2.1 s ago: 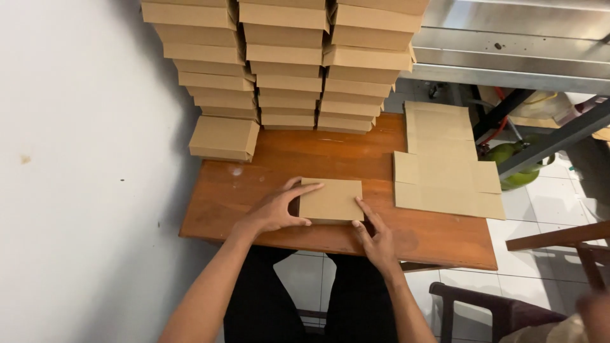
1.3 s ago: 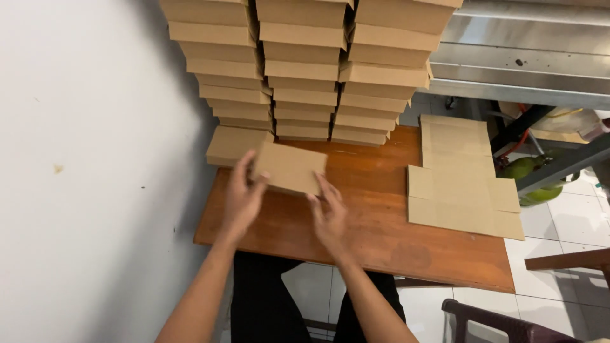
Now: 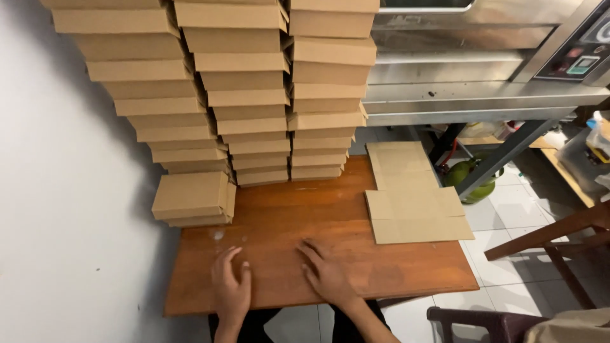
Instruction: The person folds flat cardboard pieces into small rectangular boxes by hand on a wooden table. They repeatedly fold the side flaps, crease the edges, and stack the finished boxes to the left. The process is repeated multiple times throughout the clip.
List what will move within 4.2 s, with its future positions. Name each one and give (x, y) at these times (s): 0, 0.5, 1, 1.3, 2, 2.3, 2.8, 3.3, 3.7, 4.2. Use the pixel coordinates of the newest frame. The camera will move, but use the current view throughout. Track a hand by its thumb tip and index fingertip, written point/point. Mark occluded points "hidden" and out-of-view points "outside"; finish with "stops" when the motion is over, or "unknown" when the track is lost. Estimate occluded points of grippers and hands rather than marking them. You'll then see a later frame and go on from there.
foldable brown cardboard box blank: (409, 191) (409, 191) (408, 192) (408, 191) (415, 184) (461, 173) (334, 249) (317, 242) (318, 238) (318, 237)
left hand: (244, 263)/(240, 250) (252, 265)/(251, 257) (253, 265)/(252, 256) (254, 266)/(254, 255) (253, 266)/(254, 256) (252, 265)/(252, 257) (252, 266)/(251, 257) (243, 265)/(246, 255) (291, 278)/(295, 260) (295, 278)/(294, 255)
right hand: (305, 264)/(299, 245) (393, 249)/(394, 230) (404, 240)/(404, 231) (417, 231)/(412, 221) (438, 224)/(433, 222) (487, 216)/(479, 210) (333, 310)/(326, 302) (300, 278)/(299, 253) (297, 268)/(299, 250) (335, 294)/(329, 271)

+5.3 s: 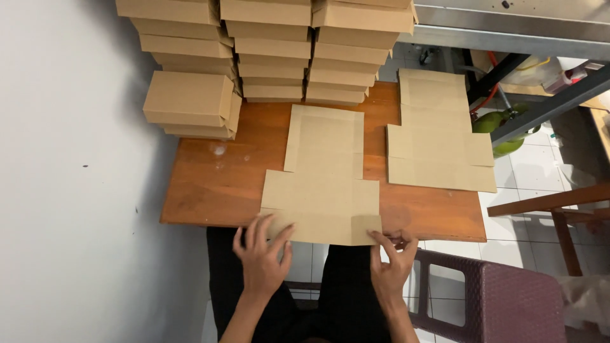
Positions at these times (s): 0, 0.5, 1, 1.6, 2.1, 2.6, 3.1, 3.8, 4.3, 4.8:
left hand: (286, 242)/(293, 227) (282, 230)/(263, 213) (300, 234)/(315, 217) (312, 237)/(290, 211) (290, 220)/(286, 212) (275, 199)/(261, 182) (287, 189)/(290, 172) (323, 192)/(320, 174) (321, 189)/(316, 171) (343, 250)/(352, 246)
right hand: (379, 241)/(370, 231) (366, 236)/(382, 219) (336, 236)/(330, 221) (342, 239)/(362, 230) (368, 240)/(378, 220) (386, 203)/(393, 186) (326, 207)/(329, 188) (350, 197)/(342, 174) (343, 231)/(345, 208) (342, 234)/(346, 209)

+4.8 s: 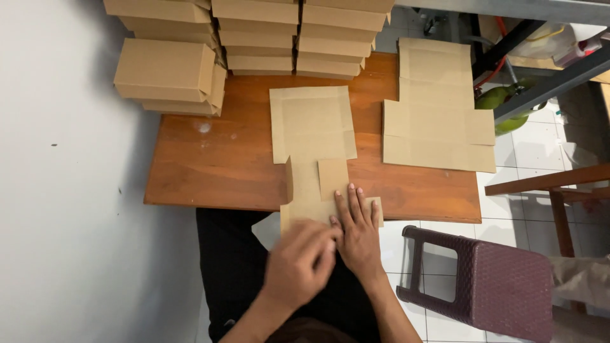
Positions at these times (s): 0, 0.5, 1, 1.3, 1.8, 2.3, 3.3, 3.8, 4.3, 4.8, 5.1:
foldable brown cardboard box blank: (316, 160) (315, 162) (317, 158) (316, 156) (319, 159) (317, 160) (315, 157) (316, 159) (315, 161) (311, 181) (312, 181)
left hand: (329, 239)/(339, 234) (298, 196)/(290, 180) (297, 165)/(288, 142) (315, 166)/(301, 138) (318, 170)/(301, 156) (306, 163)/(299, 145) (303, 132)/(302, 115) (309, 128)/(306, 118) (310, 133)/(309, 115) (300, 134)/(295, 120) (296, 132)/(312, 112)
right hand: (332, 219)/(337, 193) (364, 188)/(390, 164) (349, 160)/(355, 146) (320, 159)/(331, 136) (341, 161)/(341, 159) (330, 164)/(333, 149) (319, 130)/(327, 113) (324, 124)/(326, 115) (327, 130)/(332, 119) (334, 135)/(340, 134) (328, 130)/(317, 105)

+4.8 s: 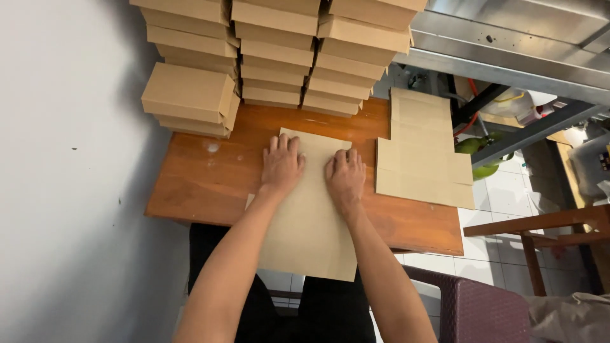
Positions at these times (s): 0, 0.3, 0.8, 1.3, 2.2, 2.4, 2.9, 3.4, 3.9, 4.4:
left hand: (302, 156)/(298, 143) (299, 154)/(314, 138) (306, 162)/(314, 147) (297, 162)/(271, 136) (298, 157)/(302, 137) (306, 161)/(306, 142) (304, 165)/(304, 165) (238, 214)/(233, 204) (257, 257)/(253, 248) (267, 247)/(257, 228)
right hand: (333, 160)/(337, 160) (327, 155)/(319, 133) (316, 164)/(316, 146) (335, 165)/(354, 151) (335, 159)/(339, 132) (324, 157)/(321, 141) (312, 167)/(317, 168) (337, 202)/(337, 192) (351, 263)/(351, 257) (361, 255)/(366, 238)

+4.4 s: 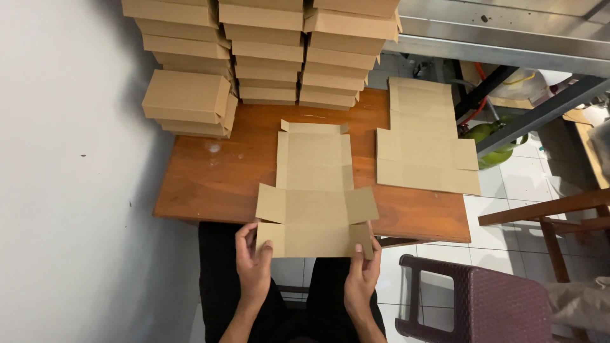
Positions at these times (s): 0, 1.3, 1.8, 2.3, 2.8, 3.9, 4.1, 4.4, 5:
foldable brown cardboard box blank: (315, 193) (311, 172) (309, 171) (311, 170) (318, 162) (315, 151) (315, 162) (313, 171) (313, 175)
left hand: (268, 243)/(258, 226) (294, 188)/(266, 173) (290, 191)/(282, 172) (291, 185)/(282, 168) (293, 163)/(285, 156) (292, 155)/(285, 144) (278, 158)/(283, 149) (267, 155)/(284, 142) (285, 163)/(284, 142)
right hand: (361, 247)/(366, 231) (344, 194)/(350, 176) (345, 189)/(351, 165) (339, 183)/(348, 172) (341, 185)/(345, 165) (340, 169)/(358, 152) (345, 168)/(360, 156) (355, 172)/(352, 157) (341, 175)/(347, 153)

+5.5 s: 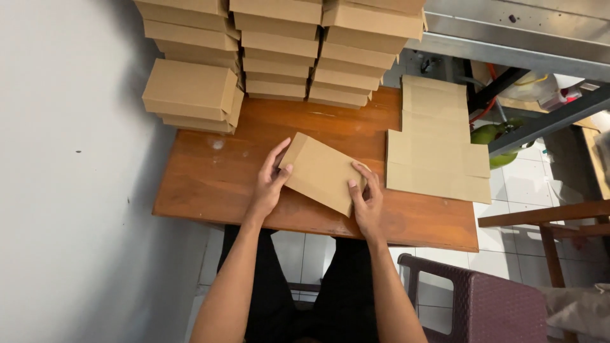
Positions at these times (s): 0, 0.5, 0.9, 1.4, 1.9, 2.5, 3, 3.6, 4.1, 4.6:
foldable brown cardboard box blank: (324, 174) (325, 174) (325, 174) (326, 175) (328, 170) (324, 164) (324, 166) (321, 160) (314, 167) (311, 168)
left hand: (293, 167)/(290, 140) (299, 170)/(298, 152) (302, 175)/(292, 150) (301, 171)/(298, 149) (300, 174)/(294, 147) (295, 167)/(288, 143) (290, 164)/(290, 149) (301, 168)/(289, 142) (285, 180)/(279, 166) (276, 180)/(299, 159)
right hand: (352, 181)/(355, 163) (353, 180)/(357, 163) (354, 180)/(356, 164) (354, 181)/(357, 164) (356, 180)/(360, 164) (351, 181)/(357, 164) (345, 186)/(354, 164) (328, 196)/(340, 169) (328, 199)/(333, 171) (331, 197)/(328, 165)

